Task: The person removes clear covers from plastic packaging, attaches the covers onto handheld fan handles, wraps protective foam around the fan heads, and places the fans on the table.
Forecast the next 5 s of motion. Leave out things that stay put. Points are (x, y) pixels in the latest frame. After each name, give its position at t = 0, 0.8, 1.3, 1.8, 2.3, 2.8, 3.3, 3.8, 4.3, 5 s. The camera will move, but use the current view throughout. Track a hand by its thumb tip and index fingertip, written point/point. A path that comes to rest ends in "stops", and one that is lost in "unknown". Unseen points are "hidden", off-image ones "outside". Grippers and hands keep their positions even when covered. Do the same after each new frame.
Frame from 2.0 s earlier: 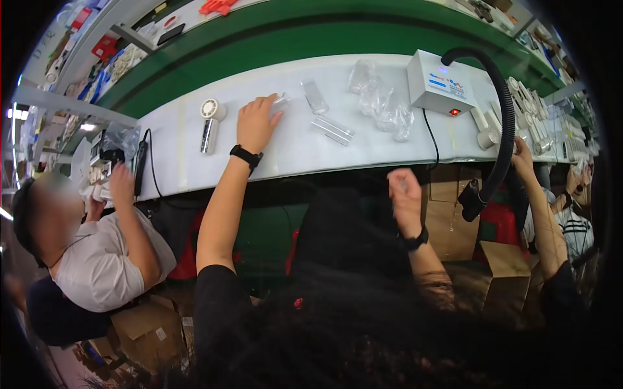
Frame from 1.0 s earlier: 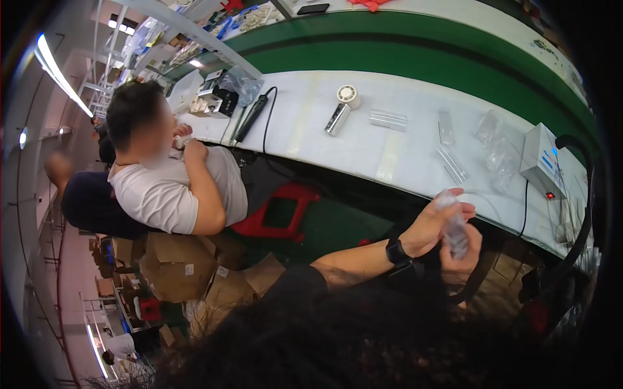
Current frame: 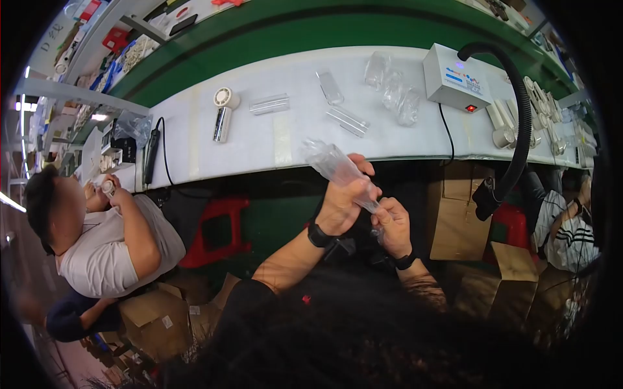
clear plastic handle cover: (343, 173) (344, 182) (460, 229) (463, 231) (432, 235) (344, 197) (345, 189) (332, 160) (325, 168) (331, 173)
clear plastic bag: (341, 172) (376, 205) (490, 301) (503, 292) (516, 163) (499, 134) (505, 220) (412, 263) (391, 264) (390, 262)
white handheld fan: hidden hidden hidden hidden hidden (505, 121) (530, 201) (413, 218) (378, 215) (377, 216)
left hand: (364, 179)/(360, 157) (360, 185)/(364, 166) (459, 242)/(465, 231) (464, 245)/(469, 233) (441, 235)/(441, 233) (330, 177)/(366, 178) (330, 171)/(349, 152) (308, 163)/(308, 118) (310, 172)/(307, 124) (318, 181)/(312, 131)
right hand: (380, 210)/(375, 212) (395, 216)/(403, 225) (511, 305)/(507, 301) (533, 305)/(525, 298) (511, 156)/(521, 157) (495, 127)/(510, 129) (531, 219)/(527, 205) (444, 219)/(412, 211) (402, 210)/(376, 213) (400, 218)/(374, 213)

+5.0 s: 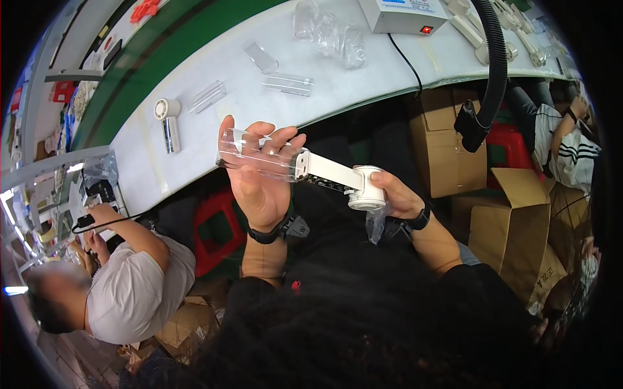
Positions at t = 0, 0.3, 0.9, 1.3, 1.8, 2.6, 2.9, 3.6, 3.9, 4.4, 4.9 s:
clear plastic handle cover: (261, 156) (283, 156) (330, 161) (339, 163) (344, 182) (348, 182) (353, 185) (348, 212) (346, 214) (343, 221) (341, 225)
clear plastic bag: (375, 225) (375, 224) (382, 217) (381, 211) (404, 142) (410, 140) (412, 140) hidden hidden hidden hidden
white handheld fan: (346, 178) (345, 177) (353, 170) (354, 169) (365, 178) (370, 176) (372, 180) (366, 203) (364, 205) (362, 212) (359, 213)
left hand: (241, 172)/(227, 117) (271, 173)/(251, 115) (316, 172)/(313, 122) (295, 164)/(323, 126) (306, 187)/(352, 158) (338, 200)/(349, 159) (344, 201)/(355, 164) (342, 195)/(367, 201) (340, 195)/(365, 204) (340, 206)/(363, 207) (344, 221)/(359, 220)
right hand: (371, 174)/(343, 175) (373, 173)/(345, 173) (379, 167)/(353, 172) (382, 175)/(364, 168) (384, 178)/(397, 176) (409, 147)/(382, 146) (408, 137)/(383, 156) (386, 155)/(370, 177) (386, 157)/(367, 178) (385, 167)/(367, 189) (373, 166)/(359, 189)

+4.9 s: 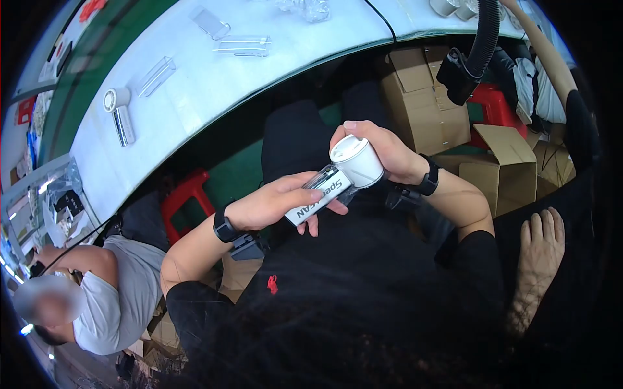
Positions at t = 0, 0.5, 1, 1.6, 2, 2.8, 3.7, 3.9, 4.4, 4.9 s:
clear plastic handle cover: (317, 195) (318, 219) (322, 219) (328, 218) (332, 218) (338, 209) (320, 230) (326, 213) (330, 215) (329, 236)
clear plastic bag: hidden hidden hidden hidden (365, 129) hidden (360, 169) (358, 170) (353, 172) (348, 176)
white handheld fan: (338, 179) (334, 201) (346, 208) (368, 209) (371, 209) (362, 200) (350, 212) (349, 200) (351, 203) (349, 221)
left hand: (321, 191)/(339, 186) (333, 229)/(329, 217) (335, 240)/(330, 216) (348, 226)/(345, 191) (353, 194)/(360, 221) (351, 221)/(337, 201) (340, 221)/(340, 227) (343, 225)/(330, 208) (346, 218)/(334, 208) (348, 226)/(334, 238)
right hand: (348, 122)/(334, 151) (342, 158)/(325, 185) (358, 201)/(345, 191) (380, 194)/(366, 198) (407, 185)/(383, 186) (379, 155)/(350, 184) (351, 145)/(348, 170) (349, 155)/(344, 176) (350, 160)/(342, 178) (352, 181)/(342, 198)

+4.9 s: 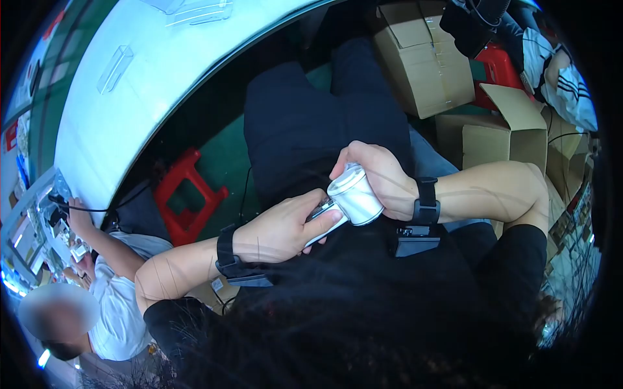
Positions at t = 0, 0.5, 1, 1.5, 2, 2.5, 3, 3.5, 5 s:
clear plastic handle cover: (115, 69) (115, 69) (115, 69) (115, 69) (119, 60) (439, 61) (451, 72) (348, 99) (292, 87)
clear plastic handle cover: (323, 220) (295, 181) (80, 142) (86, 157) stops
clear plastic bag: (341, 148) (338, 151) (334, 155) (356, 115) (362, 114) (461, 257) (530, 139) outside (500, 99)
white handheld fan: (345, 202) (327, 166) (75, 128) (81, 147) stops
left hand: (343, 211)/(328, 222) (320, 194)/(322, 168) (81, 128)/(77, 132) (106, 83)/(72, 79) (112, 47)/(118, 43) (450, 74)/(449, 61) (464, 86)/(461, 75) (368, 109)/(366, 95) (283, 79)/(265, 36)
right hand: (346, 154)/(336, 175) (336, 127)/(327, 141) (324, 153)/(332, 152) (343, 105)/(348, 101) (365, 99)/(362, 115) (450, 250)/(474, 244) (558, 140)/(543, 141) outside (520, 115)/(524, 94)

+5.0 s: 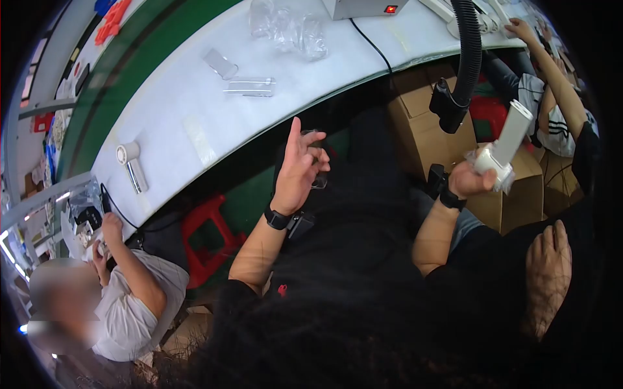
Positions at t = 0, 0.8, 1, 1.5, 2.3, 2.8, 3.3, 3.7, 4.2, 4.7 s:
clear plastic handle cover: (315, 160) (226, 162) (231, 161) (249, 163) (280, 165) (292, 176) (314, 180) (323, 205) (315, 249) (316, 252)
clear plastic bag: (477, 160) (342, 198) (344, 200) (341, 203) (341, 207) (350, 178) (358, 146) (348, 160) (332, 212) (332, 218)
white handheld fan: (503, 149) (306, 164) (306, 167) (300, 170) (301, 171) (313, 180) (336, 178) (340, 194) (329, 237) (328, 242)
left hand: (309, 156)/(299, 118) (218, 179)/(188, 153) (225, 177)/(194, 149) (232, 187)/(211, 143) (263, 180)/(252, 139) (271, 188)/(260, 154) (292, 173)/(298, 171) (310, 210)/(322, 194) (315, 249)/(315, 246) (323, 252)/(314, 254)
right hand: (492, 171)/(500, 151) (331, 151)/(315, 165) (329, 154)/(316, 168) (326, 155)/(313, 168) (335, 152)/(310, 170) (355, 146)/(322, 163) (371, 131)/(348, 143) (351, 144)/(336, 162) (324, 200)/(322, 216) (330, 200)/(324, 220)

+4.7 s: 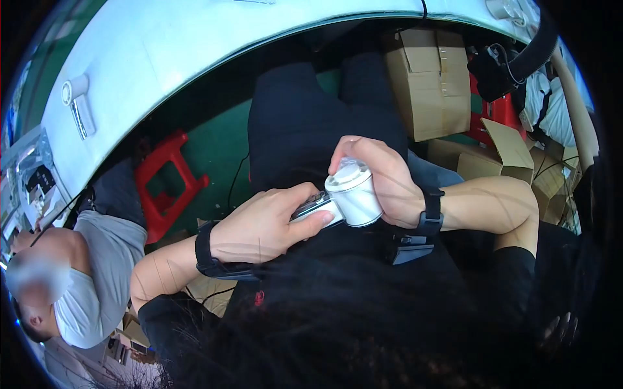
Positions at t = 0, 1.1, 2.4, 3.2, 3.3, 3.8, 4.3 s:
clear plastic handle cover: (315, 211) (283, 237) (331, 240) (306, 200) (312, 193) (310, 202) (322, 215)
clear plastic bag: (348, 167) (329, 164) (369, 190) (355, 146) (348, 148) (347, 156) (352, 166)
white handheld fan: (340, 201) (310, 220) (355, 234) (330, 191) (336, 186) (334, 193) (344, 203)
left hand: (334, 216)/(314, 214) (290, 220)/(320, 233) (348, 251)/(336, 233) (314, 216)/(314, 179) (306, 207)/(315, 172) (321, 209)/(313, 192) (333, 227)/(314, 212)
right hand: (347, 143)/(335, 169) (319, 159)/(316, 181) (365, 171)/(359, 189) (353, 124)/(345, 135) (347, 132)/(340, 141) (343, 140)/(338, 153) (351, 152)/(344, 164)

